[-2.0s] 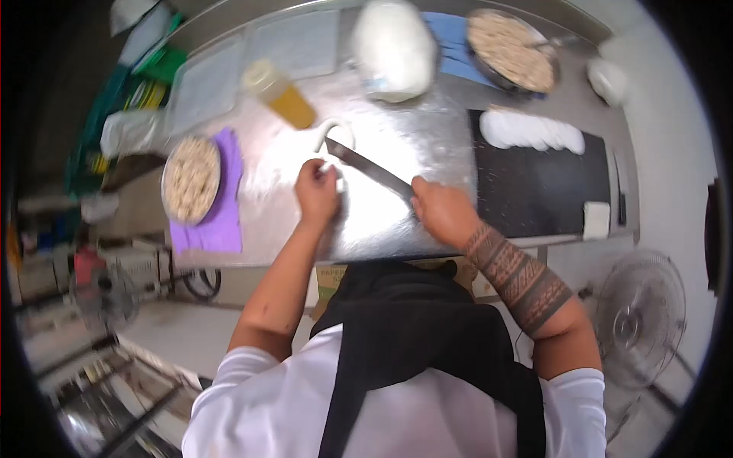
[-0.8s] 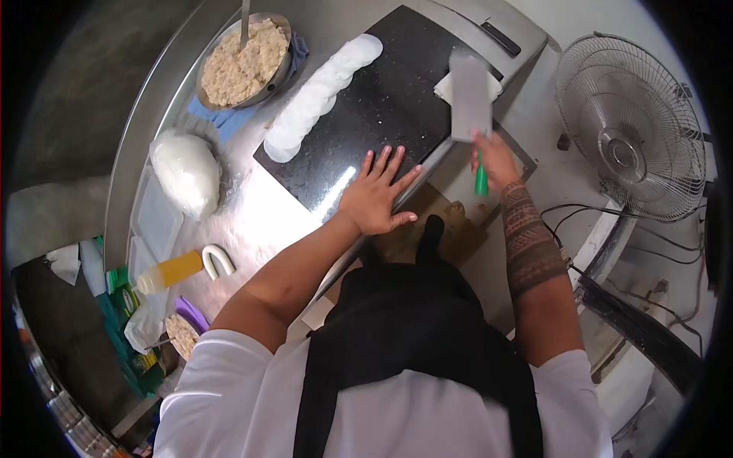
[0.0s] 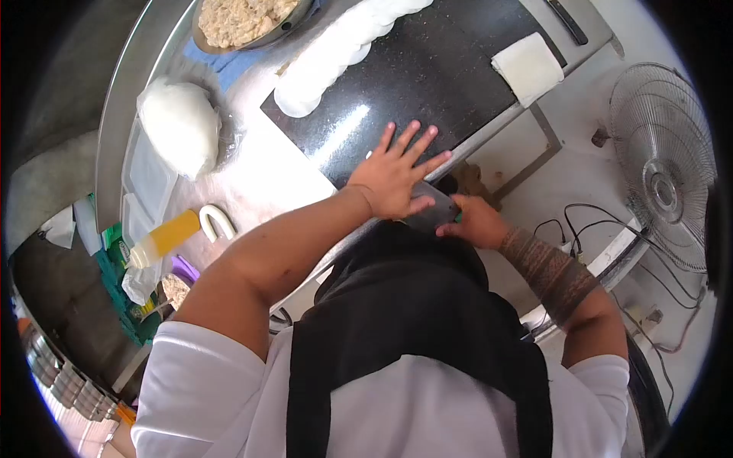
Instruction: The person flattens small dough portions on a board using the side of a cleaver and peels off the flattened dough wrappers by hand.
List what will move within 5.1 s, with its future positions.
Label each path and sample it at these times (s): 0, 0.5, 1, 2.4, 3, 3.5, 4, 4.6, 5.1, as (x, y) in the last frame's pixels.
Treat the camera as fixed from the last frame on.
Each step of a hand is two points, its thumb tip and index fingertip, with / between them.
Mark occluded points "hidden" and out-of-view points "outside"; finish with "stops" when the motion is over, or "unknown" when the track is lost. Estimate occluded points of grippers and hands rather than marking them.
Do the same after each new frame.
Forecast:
green-handled cleaver: (428, 206) (413, 199) (423, 166) (440, 176) (449, 201) (390, 159) (461, 184) (474, 163) (243, 220)
small dough piece / wrapper: hidden hidden (380, 176) (380, 176) (385, 179) (368, 175) (435, 2) outside hidden
left hand: (431, 204)/(448, 158) (417, 187)/(443, 137) (424, 156)/(455, 103) (450, 163)/(479, 118) (405, 162)/(386, 169) (358, 163)/(357, 146) outside (315, 129)/(301, 115) (237, 229)/(219, 238)
right hand: (439, 234)/(445, 208) (420, 231)/(429, 196) (421, 203)/(433, 176) (444, 205)/(454, 183) (477, 235)/(485, 216) (404, 198)/(421, 178) (477, 232)/(485, 217) (487, 219)/(494, 205) (279, 221)/(279, 209)

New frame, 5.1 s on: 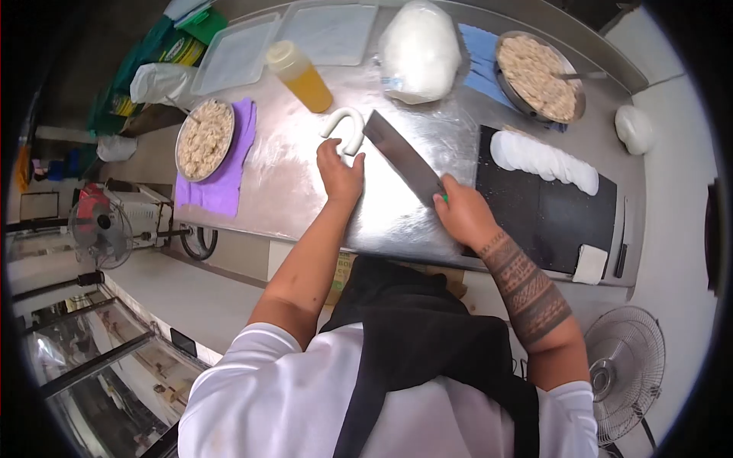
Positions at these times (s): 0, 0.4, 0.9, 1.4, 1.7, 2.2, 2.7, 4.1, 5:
green-handled cleaver: (409, 163) (372, 158) (495, 238) (543, 285) (616, 278) (505, 264) (502, 271) (532, 260) (512, 276)
small dough piece / wrapper: hidden (342, 155) (452, 212) (480, 227) (495, 236) (519, 250) stops
left hand: (361, 155)/(340, 141) (354, 155)/(346, 151) (444, 214)/(450, 204) (517, 275)/(539, 252) (511, 294)/(542, 270) (532, 241)/(560, 219) (513, 264)/(543, 250) (539, 254)/(575, 251) (522, 274)/(556, 269)
right hand: (438, 197)/(445, 191) (408, 178)/(408, 170) (486, 274)/(492, 270) (528, 307)/(523, 308) (594, 289)/(583, 293) (497, 289)/(505, 280) (493, 290)/(504, 283) (521, 277)/(530, 270) (500, 292)/(507, 286)

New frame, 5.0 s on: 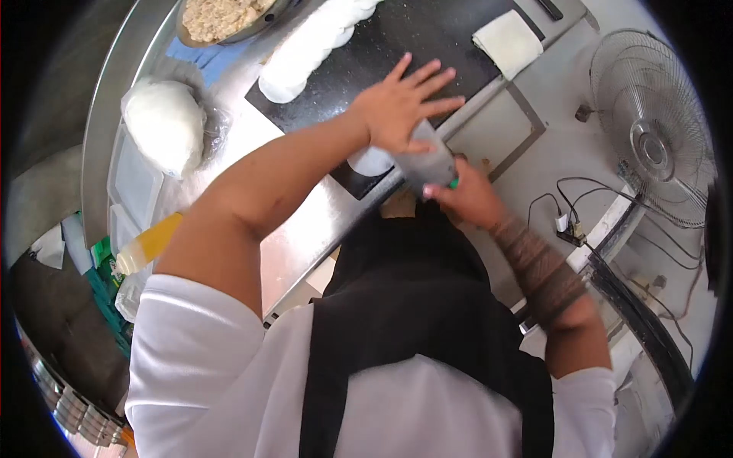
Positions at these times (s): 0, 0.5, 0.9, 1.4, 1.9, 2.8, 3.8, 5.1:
green-handled cleaver: (425, 160) (433, 143) (445, 116) (402, 152) (464, 165) (221, 244) (433, 152) (400, 173)
white dough rope: (198, 213) (198, 213) (198, 213) (198, 213) (198, 213) (206, 232) stops
small dough piece / wrapper: (370, 159) (370, 159) (360, 152) (420, 46) outside hidden hidden hidden
small dough piece / wrapper: hidden hidden hidden hidden hidden (240, 240) (363, 153) hidden
left hand: (433, 147)/(463, 100) (395, 93)/(378, 99) (350, 130)/(348, 116) (401, 25)/(398, 2) outside (238, 250)/(231, 253) (354, 166)/(355, 157) (404, 164)/(419, 116)
right hand: (428, 192)/(438, 168) (462, 180)/(471, 161) (466, 156)/(472, 135) (428, 195)/(442, 178) (480, 216)/(491, 204) (255, 238)/(252, 228) (438, 195)/(442, 190) (413, 203)/(413, 180)

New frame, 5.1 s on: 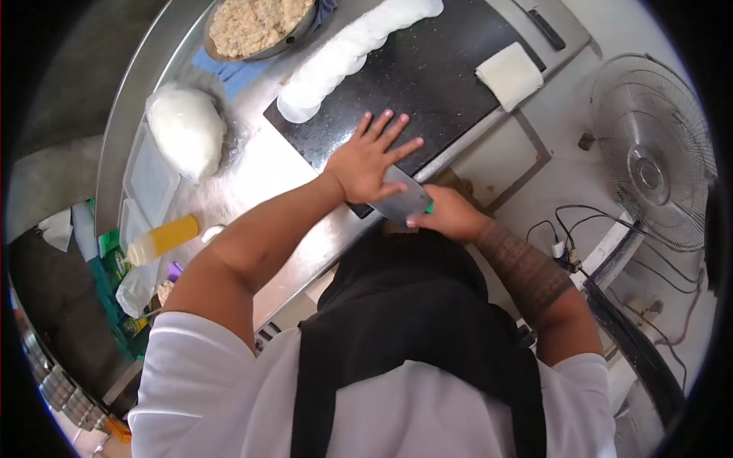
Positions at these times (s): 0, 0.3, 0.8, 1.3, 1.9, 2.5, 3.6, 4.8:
green-handled cleaver: (401, 196) (411, 192) (413, 204) (405, 201) (412, 200) (420, 191) (419, 135) (447, 169)
small dough piece / wrapper: hidden hidden hidden hidden hidden (372, 186) (364, 168) outside
left hand: (404, 188)/(421, 143) (417, 178)/(430, 133) (421, 199)/(447, 157) (409, 187)/(437, 144) (417, 195)/(450, 154) (427, 177)/(453, 133) (352, 166)/(353, 148) (316, 135)/(312, 126)
right hand: (411, 225)/(413, 203) (421, 214)/(429, 191) (418, 230)/(429, 204) (410, 225)/(419, 197) (416, 222)/(428, 198) (421, 214)/(432, 191) (437, 171)/(447, 158) (460, 217)/(465, 203)

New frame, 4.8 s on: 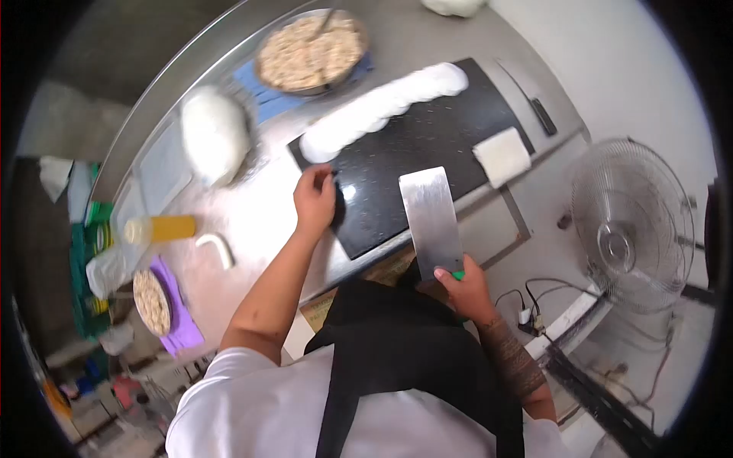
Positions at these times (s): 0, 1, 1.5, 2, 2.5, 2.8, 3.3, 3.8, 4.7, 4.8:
green-handled cleaver: (434, 229) (220, 265) (402, 235) (496, 190) (449, 201) (385, 249) (398, 217) (408, 234) (384, 252) (397, 243)
small dough piece / wrapper: hidden (216, 271) (335, 240) (350, 233) (367, 227) stops
left hand: (330, 178)/(328, 169) (226, 266)/(220, 266) (336, 241)/(339, 230) (419, 249)/(431, 201) (401, 196)/(379, 147) (391, 240)/(410, 200) (410, 196)/(427, 158) (411, 225)/(433, 187) (389, 245)/(420, 211) (404, 238)/(436, 207)
right hand: (439, 270)/(445, 260) (251, 260)/(249, 256) (401, 272)/(404, 268) (490, 225)/(490, 228) (454, 239)/(459, 235) (394, 271)/(398, 254) (409, 242)/(421, 220) (410, 259)/(425, 236) (384, 278)/(397, 257) (396, 271)/(410, 251)

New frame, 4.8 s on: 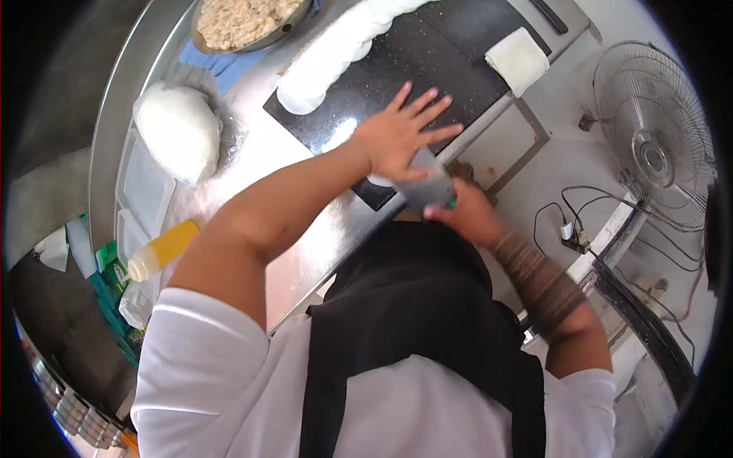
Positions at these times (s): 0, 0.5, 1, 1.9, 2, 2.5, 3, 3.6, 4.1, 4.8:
green-handled cleaver: (424, 180) (418, 188) (438, 119) (401, 177) (414, 172) (544, 163) (607, 152) (355, 176) (223, 259) (404, 170)
small dough piece / wrapper: (380, 179) (380, 179) (380, 179) (375, 141) (408, 113) outside outside hidden hidden hidden
small dough piece / wrapper: hidden hidden hidden hidden hidden hidden hidden hidden (235, 249) (330, 204)
folded white cloth: (518, 61) (518, 61) (518, 61) (518, 61) (518, 61) (518, 61) (528, 41) (515, 41) stops
left hand: (430, 173)/(460, 129) (422, 174)/(450, 130) (413, 67)/(404, 36) (374, 131)/(364, 118) (397, 87)/(387, 70) outside (516, 53)/(521, 41) (271, 241)/(252, 245) (240, 247)/(232, 251) (333, 210)/(326, 197)
right hand: (429, 212)/(438, 185) (425, 216)/(435, 190) (456, 148)/(468, 133) (426, 201)/(438, 182) (442, 199)/(453, 181) (550, 209)/(551, 202) (599, 190)/(599, 196) (401, 210)/(394, 190) (249, 244)/(247, 240) (421, 211)/(425, 206)

